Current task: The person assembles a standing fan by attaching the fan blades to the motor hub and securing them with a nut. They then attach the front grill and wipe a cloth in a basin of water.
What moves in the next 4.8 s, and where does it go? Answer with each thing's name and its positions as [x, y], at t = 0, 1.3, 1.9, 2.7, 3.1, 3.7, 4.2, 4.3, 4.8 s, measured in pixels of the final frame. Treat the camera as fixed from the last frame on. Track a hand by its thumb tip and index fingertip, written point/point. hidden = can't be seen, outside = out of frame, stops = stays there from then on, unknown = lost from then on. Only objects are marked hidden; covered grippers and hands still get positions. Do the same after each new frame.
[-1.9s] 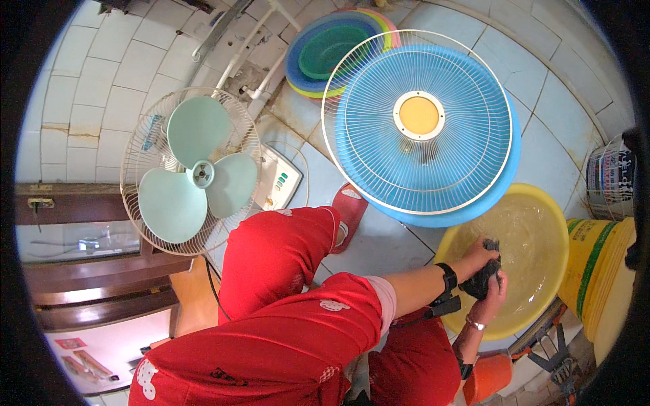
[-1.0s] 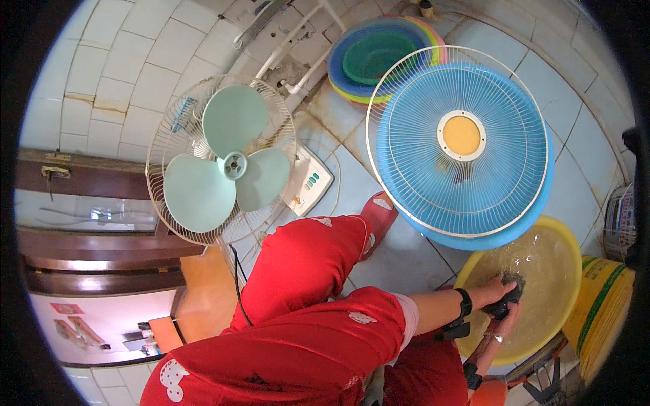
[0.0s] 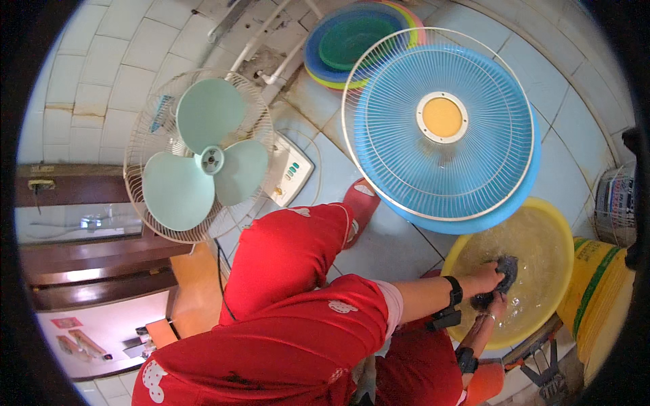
dark gray cloth: [500, 280] [499, 276] [514, 293] [506, 294] [532, 323] [554, 322] [556, 303] [552, 291] [557, 291]
left hand: [504, 275]/[496, 269] [494, 265]/[499, 241] [512, 279]/[525, 269] [506, 277]/[509, 270] [552, 308]/[556, 299] [525, 300]/[555, 281] [550, 238]/[552, 239] [556, 239]/[558, 238] [566, 291]/[582, 271]
right hand: [501, 288]/[502, 289] [498, 294]/[508, 289] [523, 311]/[539, 299] [513, 302]/[520, 296] [553, 337]/[569, 328] [580, 348]/[590, 343] [567, 358]/[572, 354] [562, 334]/[565, 332] [507, 284]/[536, 263]

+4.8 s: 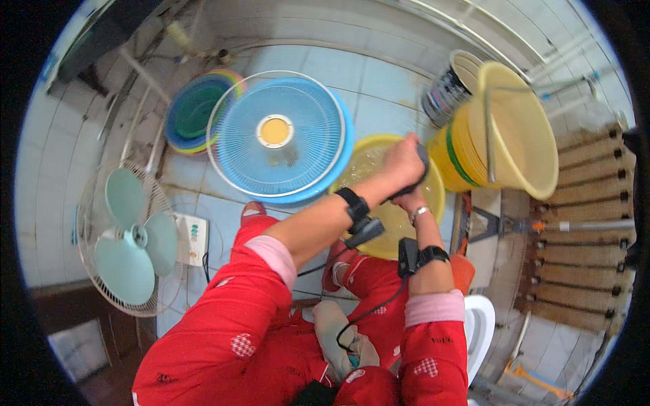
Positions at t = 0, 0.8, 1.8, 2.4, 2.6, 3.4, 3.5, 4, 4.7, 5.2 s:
dark gray cloth: [419, 168] [434, 175] [419, 167] [430, 190] [429, 192] [418, 171] [422, 172] [421, 176] [426, 175] [423, 169]
left hand: [413, 157]/[416, 141] [413, 183]/[411, 161] [422, 161]/[423, 164] [430, 173]/[438, 186] [432, 183]/[429, 177] [428, 161]/[425, 165] [427, 157]/[427, 166] [422, 193]/[417, 172] [422, 187]/[425, 161] [431, 160]/[429, 162]
right hand: [388, 198]/[398, 172] [450, 170]/[444, 161] [446, 161]/[435, 168] [441, 169]/[442, 160] [438, 172]/[445, 165] [444, 157]/[439, 146] [446, 159]/[440, 147] [426, 155]/[433, 155] [430, 156]/[431, 159] [453, 150]/[441, 140]

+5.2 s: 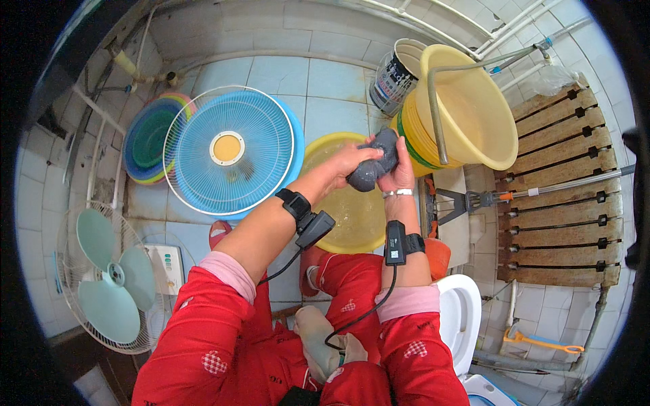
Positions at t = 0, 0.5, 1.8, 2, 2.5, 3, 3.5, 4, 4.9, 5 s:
left hand: [381, 152]/[380, 154] [379, 181]/[375, 171] [381, 154]/[383, 162] [384, 164]/[380, 170] [378, 182]/[368, 171] [369, 181]/[366, 155] [379, 156]/[378, 158] [388, 178]/[389, 182] [373, 178]/[370, 155] [375, 178]/[374, 153]
right hand: [402, 138]/[389, 130] [381, 145]/[383, 144] [399, 139]/[389, 126] [386, 138]/[386, 134] [374, 144]/[379, 140] [376, 147]/[381, 147] [405, 131]/[390, 124] [392, 141]/[389, 135] [389, 145]/[386, 145] [391, 143]/[389, 144]

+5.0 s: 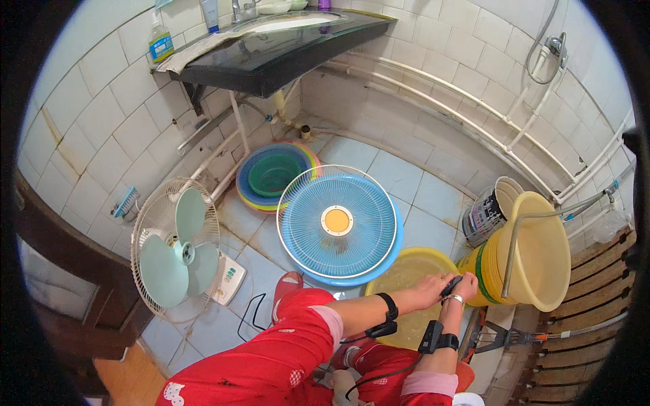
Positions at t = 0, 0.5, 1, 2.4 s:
left hand: [446, 294]/[454, 274] [465, 289]/[459, 300] [450, 304]/[449, 292] [461, 276]/[458, 287]
right hand: [468, 270]/[466, 270] [489, 271]/[484, 254] [465, 269]/[463, 266] [478, 262]/[476, 256]

